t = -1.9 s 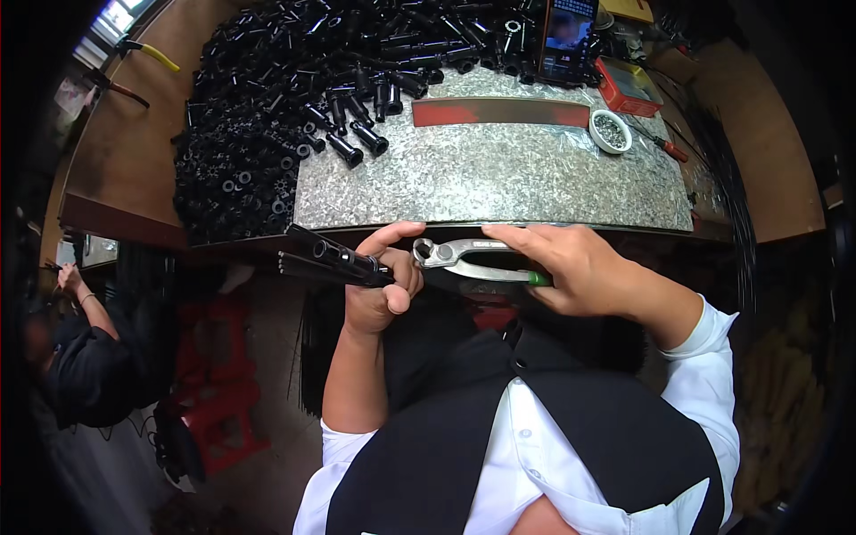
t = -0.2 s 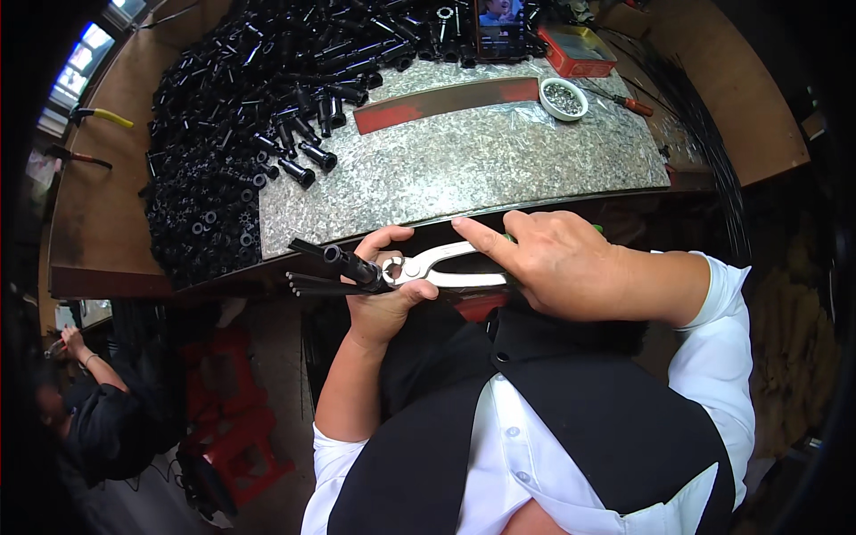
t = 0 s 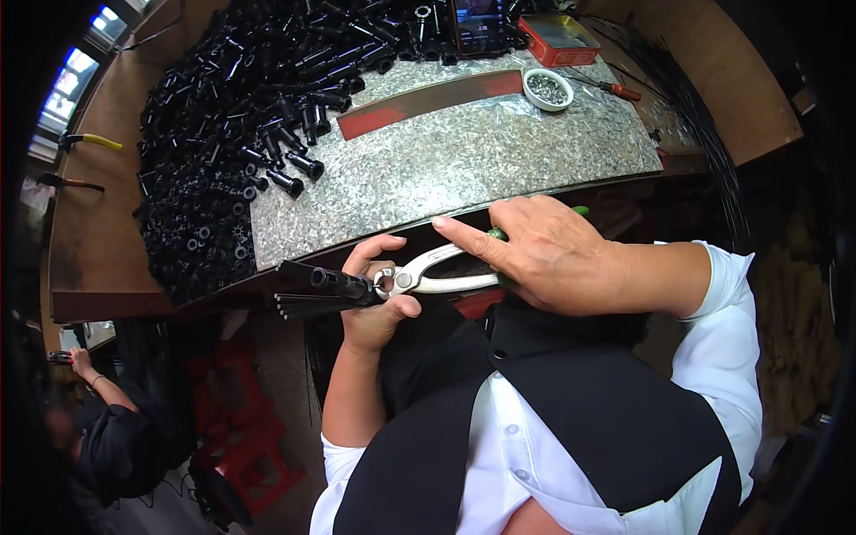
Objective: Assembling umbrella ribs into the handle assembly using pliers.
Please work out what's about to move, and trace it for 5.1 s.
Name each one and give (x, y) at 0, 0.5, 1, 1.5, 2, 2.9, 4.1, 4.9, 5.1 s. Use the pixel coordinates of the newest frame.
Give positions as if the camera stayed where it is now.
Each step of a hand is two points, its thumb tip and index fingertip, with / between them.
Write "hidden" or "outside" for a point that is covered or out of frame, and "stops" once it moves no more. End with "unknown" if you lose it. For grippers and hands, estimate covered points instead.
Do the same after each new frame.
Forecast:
green-handled pincer pliers: (461, 267) (473, 278) (486, 229) (573, 161) stops
umbrella rib bundle with black runner: (332, 290) (340, 295) (298, 287) (352, 278) (654, 157) (471, 248) (468, 212) (437, 205) (450, 208)
left hand: (420, 312)/(397, 241) (437, 300)/(412, 266) (346, 266)/(346, 251) (196, 274)/(229, 298) (429, 269)/(499, 290) (381, 148)/(384, 137) (381, 125)/(386, 123) (272, 127)/(285, 97) (151, 198)/(152, 185)
right hand: (497, 265)/(443, 218) (517, 274)/(453, 255) (502, 262)/(461, 204) (466, 341)/(442, 309) (560, 205)/(556, 209) (460, 299)/(458, 267) (419, 193)/(462, 187) (411, 175)/(419, 162) (418, 151)/(427, 146)

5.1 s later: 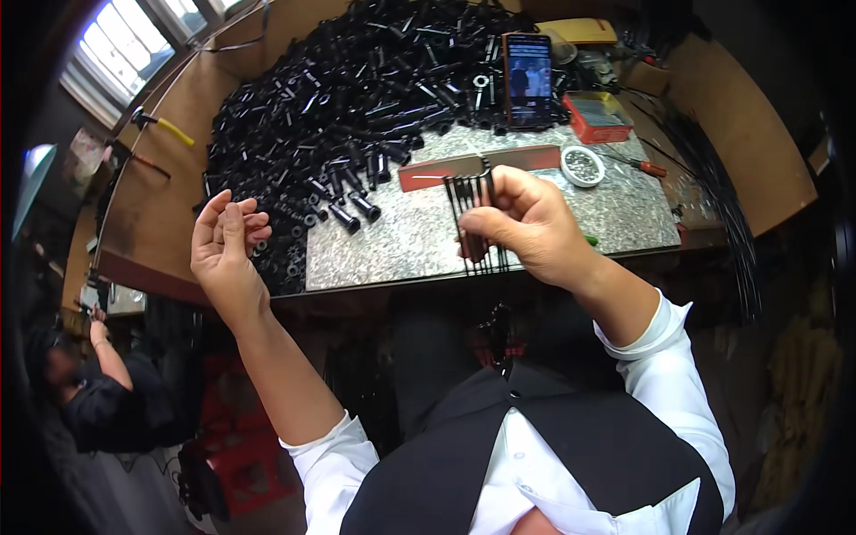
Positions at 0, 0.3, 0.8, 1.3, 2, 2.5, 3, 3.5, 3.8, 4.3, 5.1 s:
small black plastic notch ring: hidden hidden (310, 217) (379, 158) (418, 162) (414, 168) (419, 167) (428, 171) (432, 169) (436, 168) (434, 182)
left hand: (233, 202)/(233, 190) (259, 232)/(256, 230) (314, 224)/(310, 215) (383, 171)/(376, 137) (421, 187)/(416, 143) (425, 181)/(416, 145) (411, 179)/(415, 147) (421, 185)/(424, 149) (433, 191)/(426, 155) (427, 180)/(429, 153) (419, 194)/(425, 164)
right hand: (466, 217)/(474, 213) (469, 216)/(474, 212) (475, 207)/(488, 209) (460, 209)/(469, 210) (457, 209)/(462, 206) (457, 208)/(458, 212) (456, 212)/(461, 208) (454, 210)/(457, 208) (453, 215)/(456, 213) (453, 207)/(452, 213) (455, 208)/(453, 229)

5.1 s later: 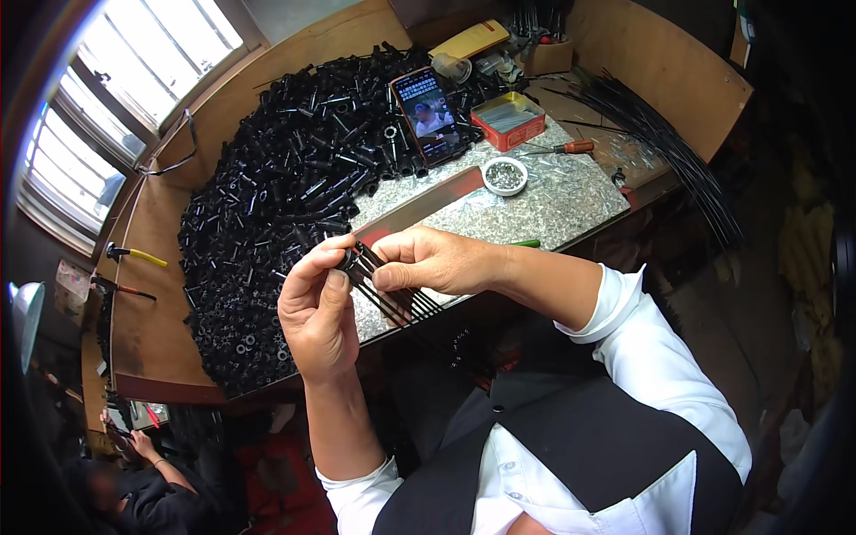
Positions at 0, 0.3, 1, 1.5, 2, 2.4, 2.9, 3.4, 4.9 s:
green-handled pincer pliers: (519, 245) (519, 245) (519, 245) (519, 245) (519, 245) (519, 245) (471, 266) (474, 264) (466, 285)
umbrella rib bundle with black runner: (407, 308) (407, 309) (410, 313) (402, 320) (385, 322) (381, 327) (370, 331) (377, 331) (397, 330)
small black plastic notch ring: (345, 259) (345, 260) (345, 270) (354, 295) (354, 319) (354, 321) (315, 320) (335, 323) (381, 329)
left hand: (337, 273)/(333, 248) (340, 275)/(339, 239) (354, 299)/(327, 257) (373, 305)/(352, 280) (383, 317)/(367, 293) (372, 308)/(345, 288) (331, 305)/(309, 291) (356, 303)/(352, 308) (429, 311)/(399, 304)
right hand: (371, 274)/(381, 290) (373, 273)/(380, 297) (379, 315)/(403, 301) (388, 317)/(390, 304) (384, 329)/(394, 317) (381, 327)/(391, 315) (453, 291)/(459, 271) (487, 278)/(495, 260) (493, 282)/(500, 262)

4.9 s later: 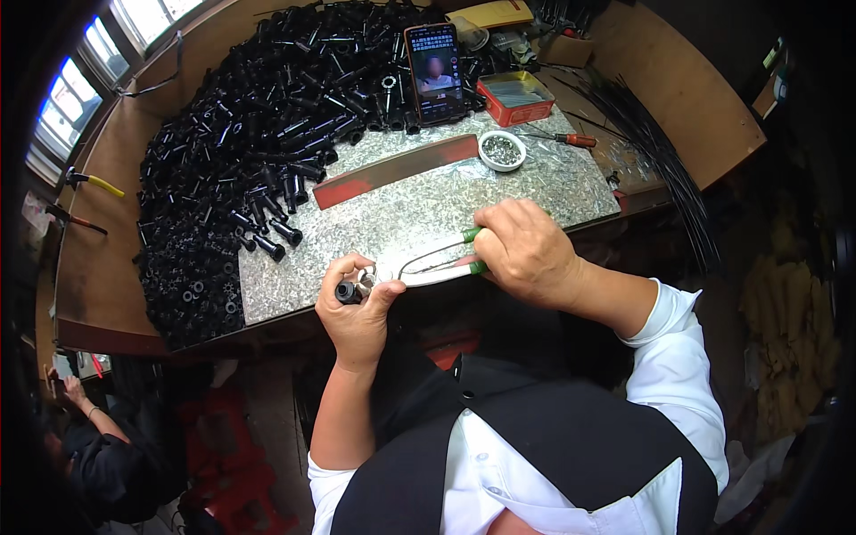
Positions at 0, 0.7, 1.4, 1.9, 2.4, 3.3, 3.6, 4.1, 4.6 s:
green-handled pincer pliers: (452, 255) (445, 302) (453, 336) (443, 306) (448, 306) (491, 160) (488, 149) (484, 146) (426, 268)
umbrella rib bundle with black runner: (364, 294) (362, 320) (371, 327) (374, 323) (376, 322) (358, 333) (372, 334) (377, 329) (384, 320)
small black plastic notch ring: (346, 292) (344, 319) (355, 324) (358, 321) (361, 319) (343, 330) (359, 332) (363, 326) (373, 317)
left hand: (404, 278)/(369, 266) (394, 339)/(372, 294) (408, 368)/(391, 314) (406, 356)/(388, 287) (421, 345)/(384, 284) (389, 346)/(350, 286) (410, 353)/(364, 288) (419, 342)/(369, 281) (418, 337)/(373, 274)
right hand: (477, 258)/(489, 237) (472, 299)/(465, 274) (496, 362)/(494, 360) (489, 309)/(445, 286) (496, 308)/(457, 298) (511, 173)/(511, 157) (509, 158)/(509, 154) (511, 151)/(506, 149) (397, 303)/(403, 287)

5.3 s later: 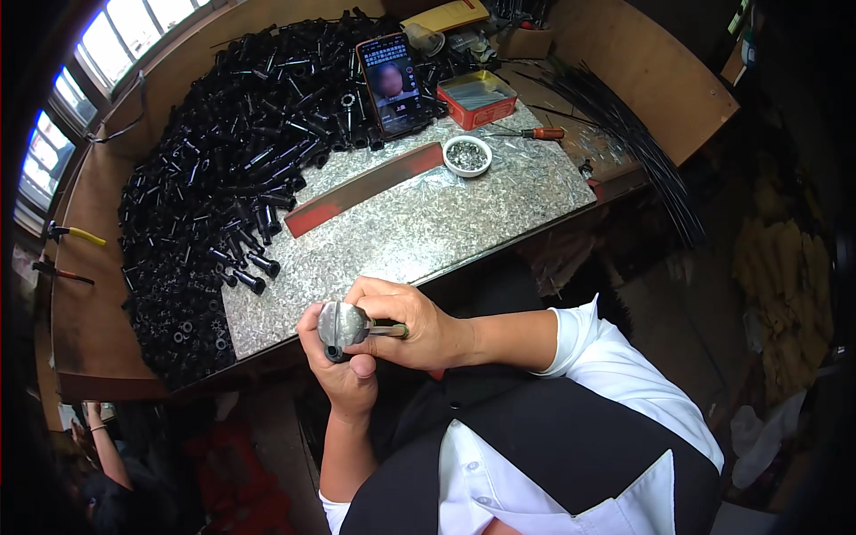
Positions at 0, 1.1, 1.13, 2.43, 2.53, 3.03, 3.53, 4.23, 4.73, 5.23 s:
green-handled pincer pliers: (366, 328) (366, 355) (366, 356) (390, 326) (390, 323) (403, 313) (404, 322) (415, 330) (426, 309) (447, 235)
umbrella rib bundle with black runner: hidden hidden hidden (310, 355) (310, 354) (321, 353) (329, 354) (332, 360) (306, 359) hidden
small black plastic notch ring: (334, 353) (326, 353) (326, 353) (297, 356) (297, 353) (308, 353) (317, 355) (318, 359) (292, 358) hidden
left hand: (364, 372)/(321, 304) (362, 365)/(317, 308) (362, 363)/(316, 308) (354, 353)/(303, 316) (355, 349)/(303, 317) (361, 341)/(313, 318) (380, 345)/(327, 326) (381, 358)/(327, 323) (312, 355)/(296, 319) unknown
right hand: (352, 353)/(351, 337) (355, 354)/(352, 343) (355, 354)/(352, 343) (427, 317)/(365, 299) (428, 314)/(366, 297) (437, 298)/(369, 286) (443, 310)/(379, 291) (443, 322)/(382, 311) (458, 327)/(410, 285) (455, 243)/(442, 198)

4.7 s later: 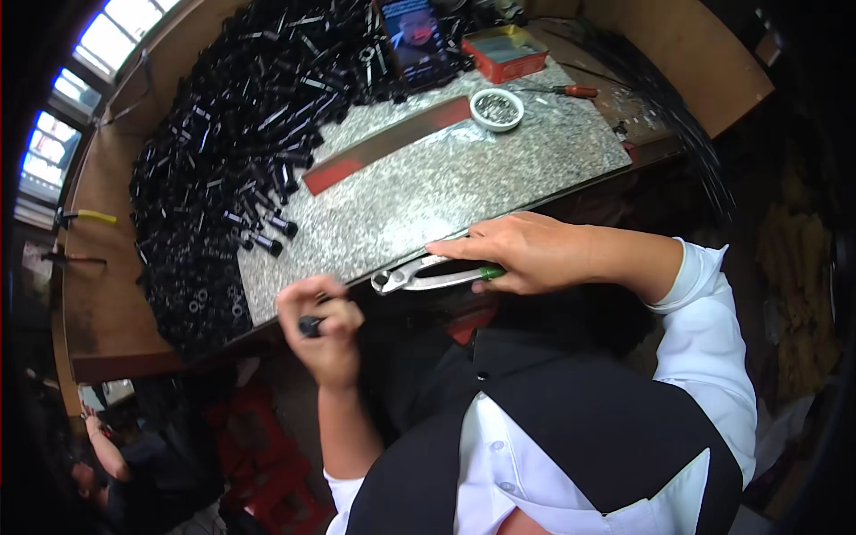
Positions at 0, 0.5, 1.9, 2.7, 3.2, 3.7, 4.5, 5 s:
green-handled pincer pliers: (452, 272) (474, 192) (491, 191) stops
bunch of loose black umbrella ribs: hidden hidden hidden hidden hidden hidden (668, 96) (665, 6)
right hand: (486, 291)/(435, 245) (483, 201)/(469, 154) (674, 78)/(688, 70) (680, 113)/(693, 111) (654, 107)/(663, 101) (668, 75)/(674, 80) (677, 85)/(674, 86) (667, 25)/(681, 27)

